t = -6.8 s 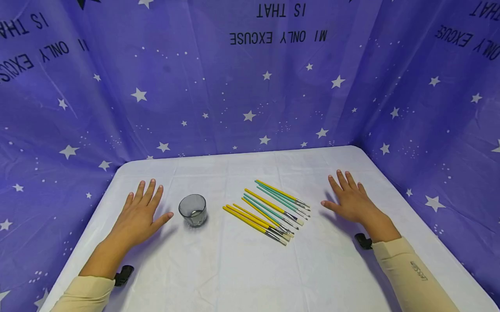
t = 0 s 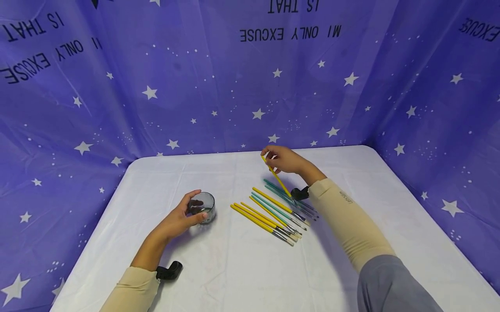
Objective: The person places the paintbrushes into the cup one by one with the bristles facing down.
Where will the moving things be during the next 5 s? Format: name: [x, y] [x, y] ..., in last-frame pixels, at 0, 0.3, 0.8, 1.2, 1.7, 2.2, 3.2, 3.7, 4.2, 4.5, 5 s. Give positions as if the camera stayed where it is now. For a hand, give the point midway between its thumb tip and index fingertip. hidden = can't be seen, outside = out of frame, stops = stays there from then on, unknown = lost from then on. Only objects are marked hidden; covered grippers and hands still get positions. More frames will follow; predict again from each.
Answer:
yellow paintbrush: [281, 185] [273, 182] [256, 178] [244, 173] [226, 165] [213, 176] [205, 187] stops
right hand: [263, 160] [259, 153] [250, 149] [242, 142] [230, 136] [218, 149] [207, 168] [225, 169] [253, 168] [263, 171] [265, 179]

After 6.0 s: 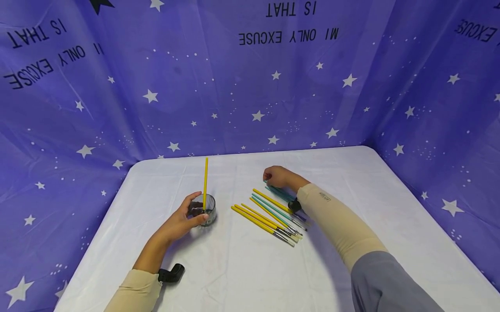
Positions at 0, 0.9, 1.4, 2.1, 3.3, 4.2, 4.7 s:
teal paintbrush: [291, 196] [291, 187] [284, 182] [266, 178] [227, 162] [209, 186] [208, 186]
right hand: [267, 183] [268, 170] [266, 158] [257, 145] [233, 131] [210, 158] [209, 161]

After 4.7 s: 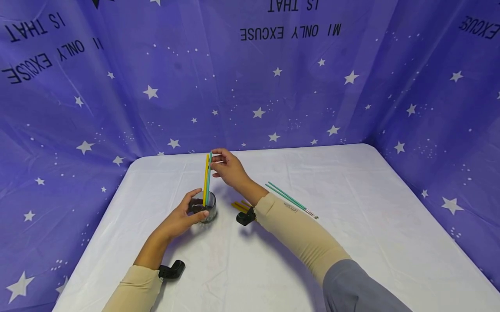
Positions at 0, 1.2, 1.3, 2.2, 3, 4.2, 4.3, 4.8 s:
right hand: [209, 158] [255, 169] [259, 170] [271, 182] [271, 184] [271, 173] [270, 172] [264, 168]

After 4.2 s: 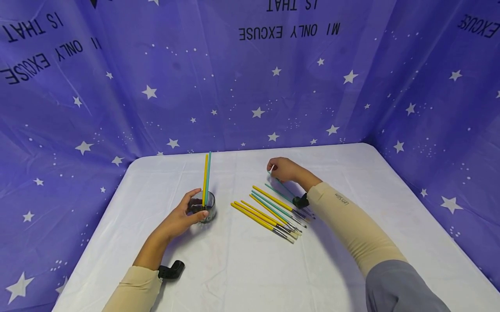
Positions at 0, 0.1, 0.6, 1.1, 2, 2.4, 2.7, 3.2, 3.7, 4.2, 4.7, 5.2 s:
teal paintbrush: [291, 192] [291, 192] [284, 192] [274, 191] [242, 183] [228, 174] [219, 172] [214, 179] [211, 185] stops
right hand: [270, 173] [269, 172] [264, 168] [259, 161] [240, 149] [231, 144] [225, 141] [217, 152] [212, 158] [213, 162] [229, 165] [250, 169]

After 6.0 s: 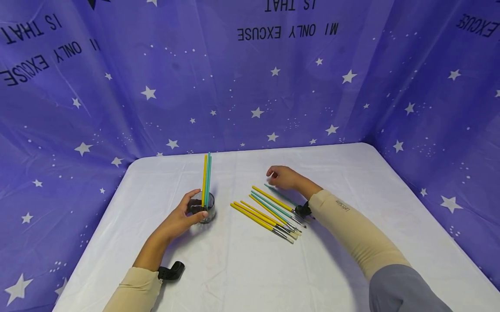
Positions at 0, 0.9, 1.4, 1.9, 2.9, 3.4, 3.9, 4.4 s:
teal paintbrush: [290, 201] [290, 201] [290, 200] [288, 200] [282, 195] [269, 194] [253, 189] [237, 176]
right hand: [268, 180] [268, 187] [268, 187] [268, 182] [260, 171] [255, 164] [246, 157] [240, 145]

